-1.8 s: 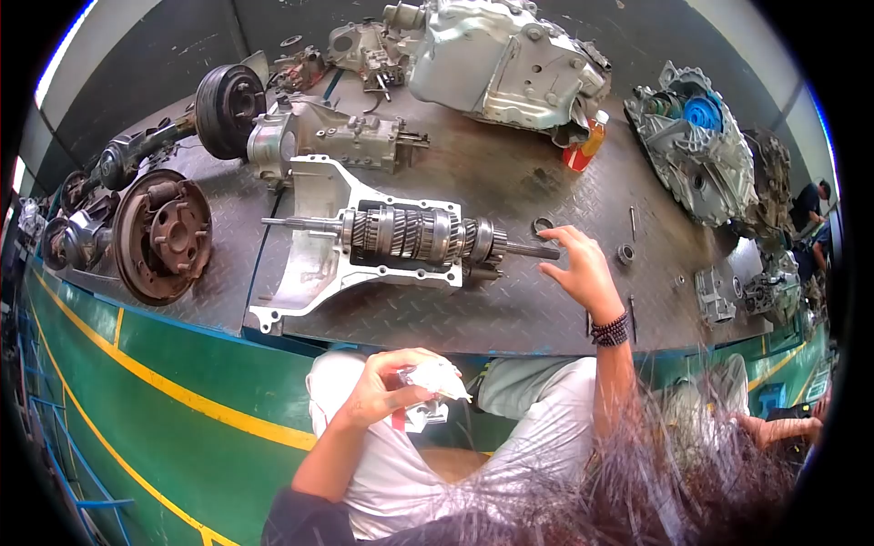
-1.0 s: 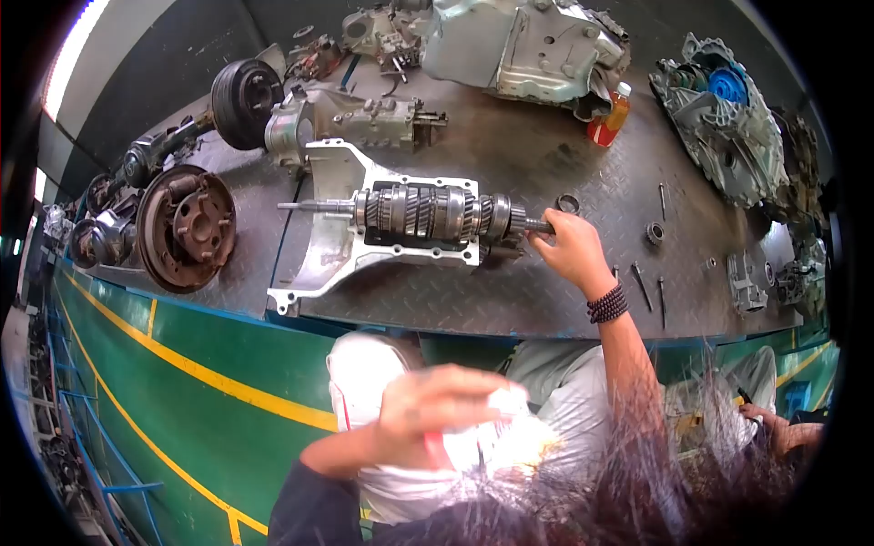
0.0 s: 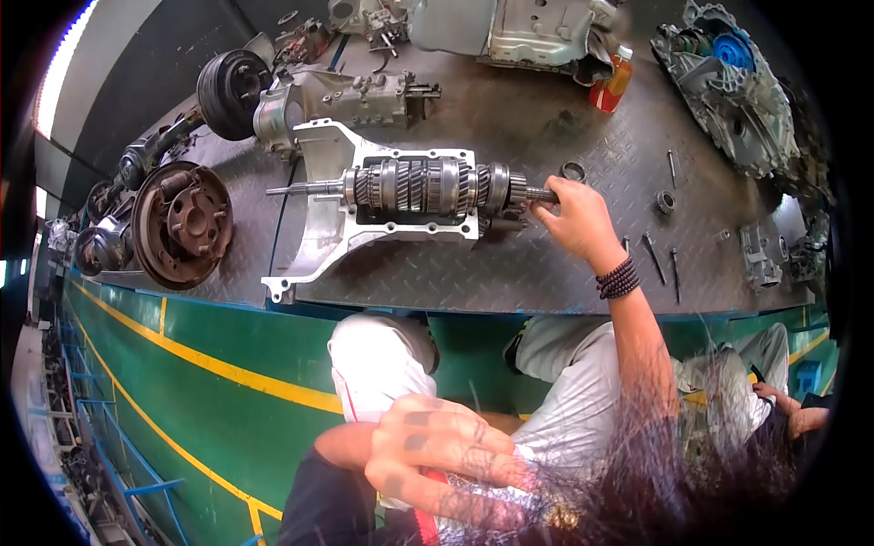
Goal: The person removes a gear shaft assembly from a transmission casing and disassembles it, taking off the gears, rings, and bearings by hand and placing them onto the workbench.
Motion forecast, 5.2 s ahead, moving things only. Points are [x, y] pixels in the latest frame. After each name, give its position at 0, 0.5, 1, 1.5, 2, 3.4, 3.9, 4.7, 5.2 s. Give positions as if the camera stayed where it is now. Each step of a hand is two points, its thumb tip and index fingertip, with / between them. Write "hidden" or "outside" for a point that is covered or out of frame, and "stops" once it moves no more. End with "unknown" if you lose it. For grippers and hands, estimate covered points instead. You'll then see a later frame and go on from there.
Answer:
snack in red and white wrapper: [481, 505] [470, 494] [494, 432] [430, 322] [439, 316] [441, 316] [438, 316] [433, 318] [418, 313]
left hand: [479, 496]/[506, 504] [471, 480]/[501, 492] [484, 458]/[503, 416] [433, 312]/[433, 273] [451, 311]/[457, 287] [447, 308]/[453, 281] [444, 311]/[451, 288] [441, 313]/[445, 288] [419, 304]/[416, 269]

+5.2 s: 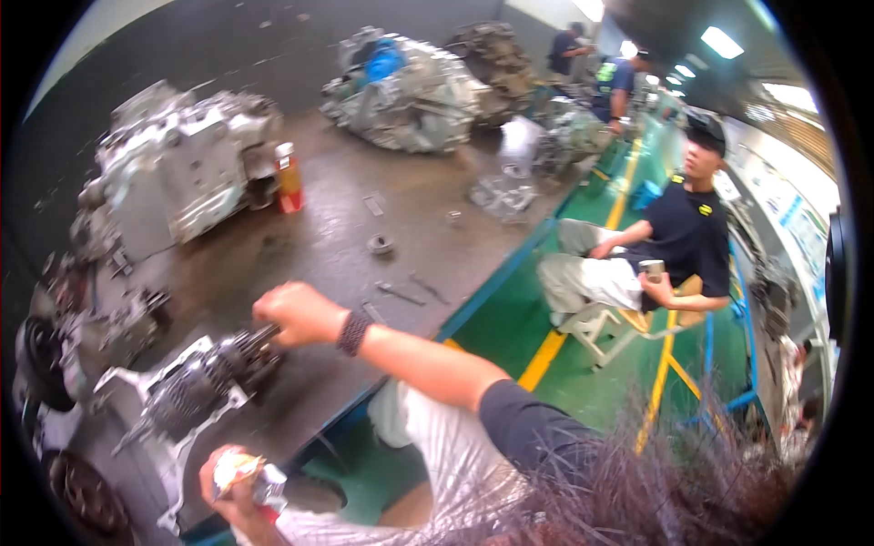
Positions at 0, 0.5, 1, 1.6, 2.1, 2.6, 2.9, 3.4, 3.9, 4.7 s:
right hand: [275, 337]/[267, 321] [336, 211]/[282, 227] [328, 221]/[288, 223] [619, 514]/[717, 453] [632, 527]/[712, 474] [619, 537]/[689, 484] outside/[675, 500] outside/[672, 511] outside/[680, 513] outside

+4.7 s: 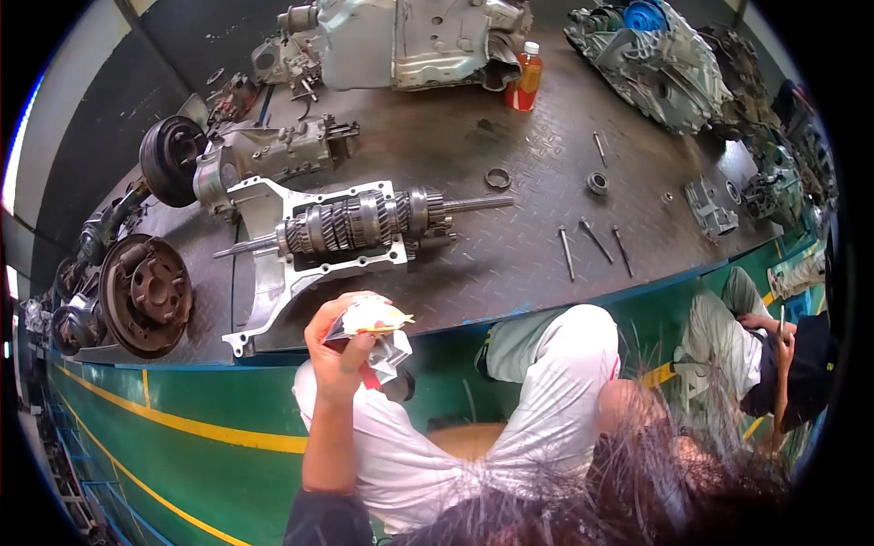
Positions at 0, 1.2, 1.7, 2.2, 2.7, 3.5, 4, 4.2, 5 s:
snack in red and white wrapper: [376, 336] [361, 337] [353, 330] [361, 323] [361, 331] [352, 324] stops
left hand: [366, 333]/[360, 296] [375, 330]/[379, 319] [363, 326]/[365, 314] [368, 319]/[373, 307] [367, 323]/[371, 306] [353, 317]/[362, 302] [376, 322]/[369, 302] [352, 314]/[351, 297] [358, 312]/[353, 291]

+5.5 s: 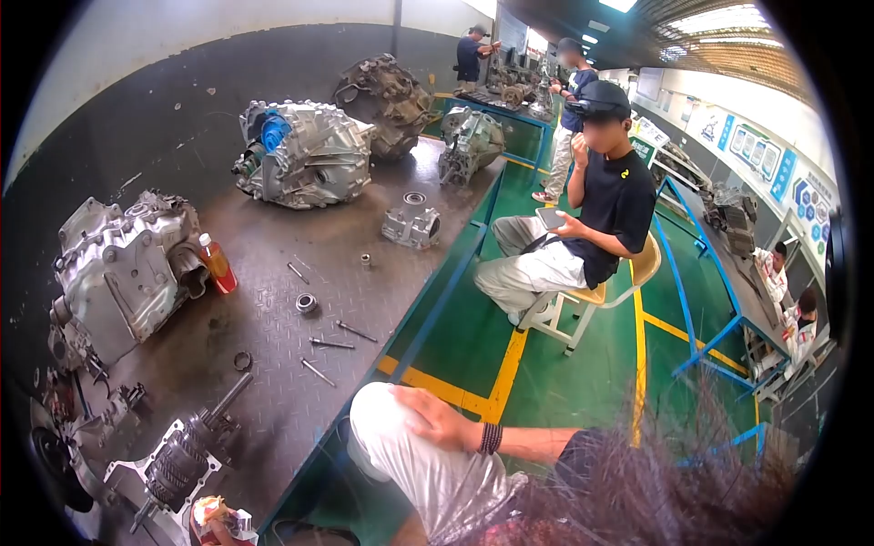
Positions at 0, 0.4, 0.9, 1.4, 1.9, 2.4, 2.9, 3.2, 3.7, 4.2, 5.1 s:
snack in red and white wrapper: [221, 520] [220, 517] [222, 515] [224, 519] [230, 510] [229, 500] [238, 519] outside outside outside outside
left hand: [214, 513]/[214, 502] [220, 511]/[213, 502] [222, 511]/[222, 502] [223, 513]/[226, 503] [223, 506]/[210, 493] [226, 496]/[213, 482] [225, 525]/[238, 496] outside outside outside outside/[278, 542]
right hand: [407, 425]/[388, 398] [532, 242]/[510, 216] [366, 409]/[361, 397] [361, 407]/[357, 398] [320, 396]/[307, 388] [204, 387]/[189, 377] [218, 381]/[207, 374] [216, 382]/[204, 376] [228, 399]/[217, 392] stops

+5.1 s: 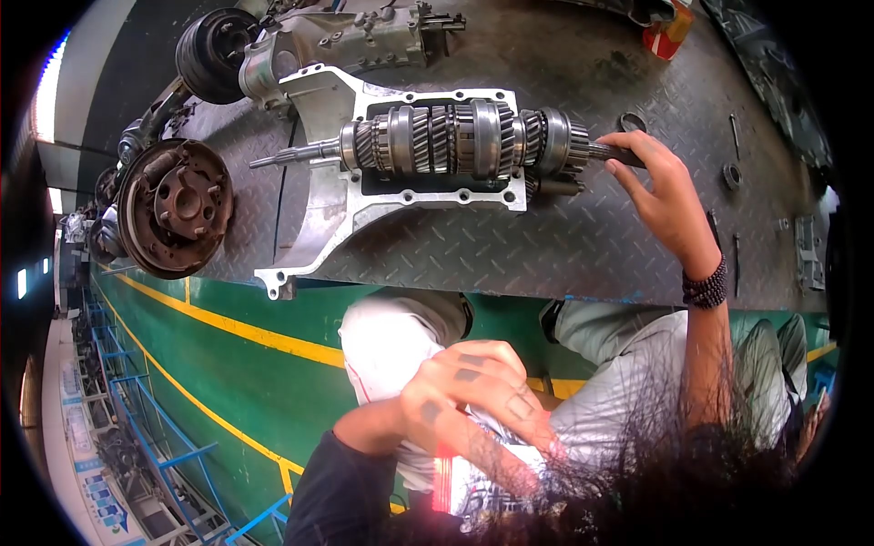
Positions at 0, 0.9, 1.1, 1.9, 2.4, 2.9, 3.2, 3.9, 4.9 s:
snack in red and white wrapper: [486, 475] [482, 482] [489, 470] [487, 465] [509, 408] [531, 339] [535, 340] [539, 346] [534, 351]
left hand: [501, 472]/[519, 478] [462, 489]/[520, 485] [454, 494]/[519, 487] [468, 486]/[516, 481] [504, 442]/[541, 393] [548, 341]/[549, 293] [554, 349]/[555, 302] [558, 355]/[558, 306] [557, 357]/[557, 307]
right hand: [616, 166]/[611, 145] [617, 164]/[612, 143] [615, 166]/[613, 144] [614, 166]/[612, 144] [618, 168]/[612, 144] [616, 168]/[613, 143] [618, 170]/[614, 144] [615, 169]/[618, 139] [561, 175]/[549, 99]

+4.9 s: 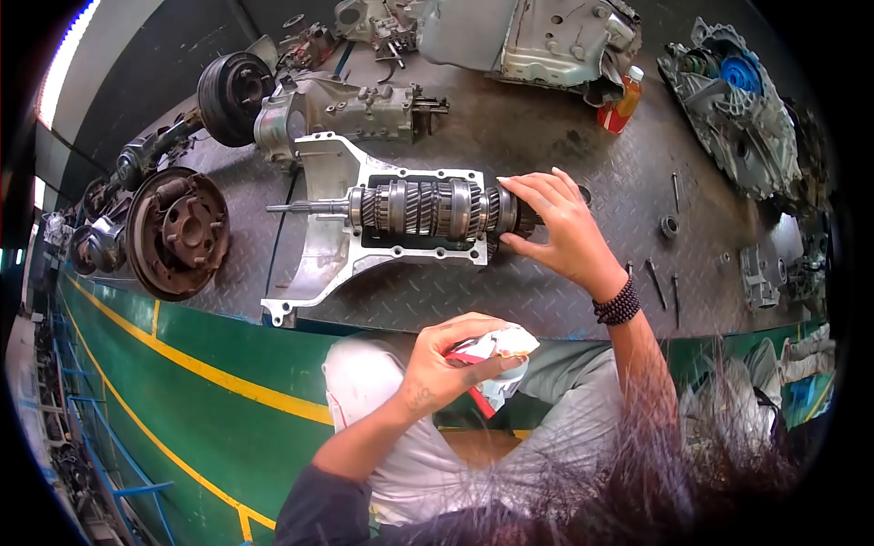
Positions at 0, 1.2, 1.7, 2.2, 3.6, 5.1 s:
snack in red and white wrapper: [494, 364] [496, 362] [499, 362] [500, 359] [490, 356] outside
left hand: [513, 367]/[510, 331] [514, 364]/[513, 331] [514, 361]/[513, 329] [519, 357]/[517, 327] [512, 354]/[509, 322] [498, 529]/[523, 542]
right hand: [514, 237]/[507, 180] [510, 233]/[505, 179] [506, 243]/[505, 182] [503, 241]/[506, 175] [524, 240]/[524, 194] [542, 243]/[540, 208]

